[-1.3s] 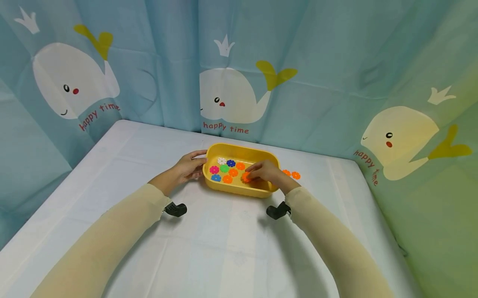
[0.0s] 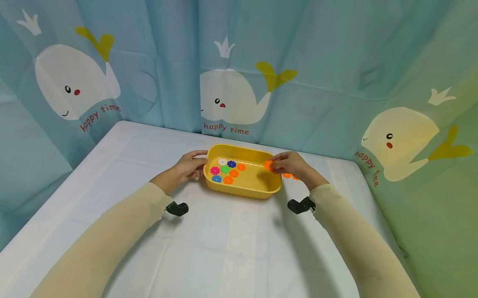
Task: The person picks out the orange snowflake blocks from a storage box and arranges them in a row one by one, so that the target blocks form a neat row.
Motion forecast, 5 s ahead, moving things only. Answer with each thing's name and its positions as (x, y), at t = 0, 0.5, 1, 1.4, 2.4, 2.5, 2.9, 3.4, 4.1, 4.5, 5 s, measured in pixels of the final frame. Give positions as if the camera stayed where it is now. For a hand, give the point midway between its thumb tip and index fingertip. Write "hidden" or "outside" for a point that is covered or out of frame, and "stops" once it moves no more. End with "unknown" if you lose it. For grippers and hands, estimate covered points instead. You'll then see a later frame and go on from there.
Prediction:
orange snowflake block: (270, 166) (284, 162) (296, 166) (302, 169) (308, 177) stops
right hand: (279, 163) (295, 161) (306, 164) (313, 168) (320, 176) (320, 176) (319, 177) (318, 178) (306, 163) (279, 156) (259, 160)

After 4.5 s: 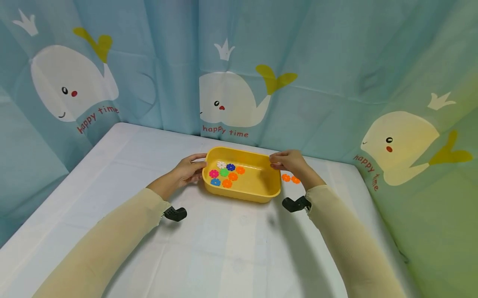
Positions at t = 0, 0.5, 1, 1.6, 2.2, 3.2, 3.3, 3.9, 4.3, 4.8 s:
orange snowflake block: (240, 170) (240, 170) (240, 170) (240, 171) (240, 171) (243, 173) (244, 174) (247, 174) (253, 173) (269, 171)
right hand: (279, 159) (259, 163) (252, 167) (250, 169) (250, 170) (254, 170) (255, 171) (257, 171) (264, 170) (280, 169)

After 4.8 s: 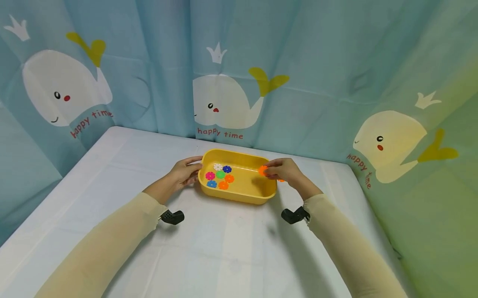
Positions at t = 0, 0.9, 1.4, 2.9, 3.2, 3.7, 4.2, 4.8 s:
orange snowflake block: (264, 171) (283, 179) (283, 186) stops
right hand: (274, 169) (295, 177) (296, 183) (294, 184) (294, 177) (273, 166) (250, 168) (241, 174)

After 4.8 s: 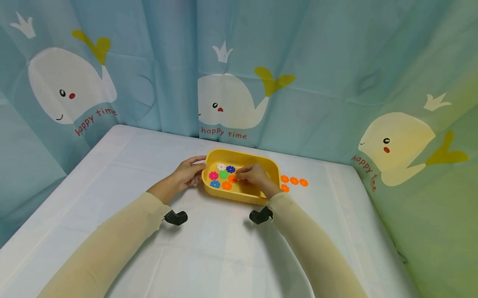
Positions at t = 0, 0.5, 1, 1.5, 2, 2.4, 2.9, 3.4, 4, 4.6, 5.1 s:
orange snowflake block: (232, 179) (233, 179) (233, 178) (233, 178) (234, 178) (236, 178) (238, 177) (241, 178) (247, 179) (253, 178) (260, 176)
right hand: (245, 175) (242, 177) (243, 178) (243, 179) (244, 177) (245, 176) (248, 175) (251, 176) (258, 176) (263, 176) (270, 175)

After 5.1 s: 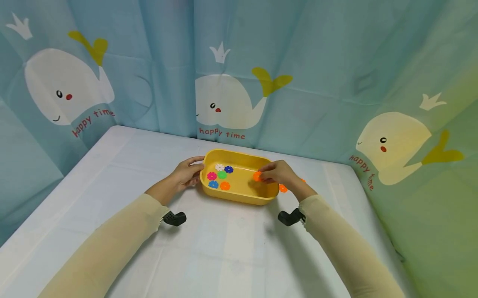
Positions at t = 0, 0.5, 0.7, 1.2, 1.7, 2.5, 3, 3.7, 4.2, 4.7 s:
orange snowflake block: (258, 176) (266, 175) (270, 174) (281, 175) (289, 178) (294, 187) stops
right hand: (268, 175) (277, 173) (282, 172) (292, 173) (301, 177) (306, 186) stops

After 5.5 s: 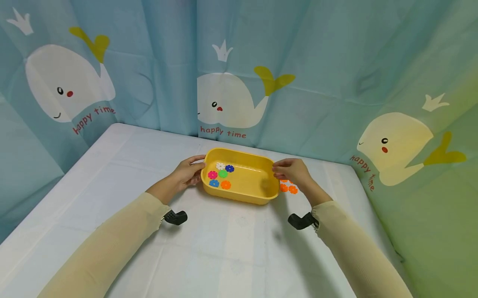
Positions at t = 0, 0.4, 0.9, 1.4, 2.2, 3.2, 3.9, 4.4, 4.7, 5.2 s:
orange snowflake block: (226, 185) (226, 185) (226, 185) (226, 185) (225, 184) (225, 184) (226, 183) (227, 184) (230, 185) (237, 187)
right hand: (282, 168) (255, 172) (239, 179) (235, 183) (235, 185) (237, 183) (237, 181) (238, 181) (240, 182) (247, 184)

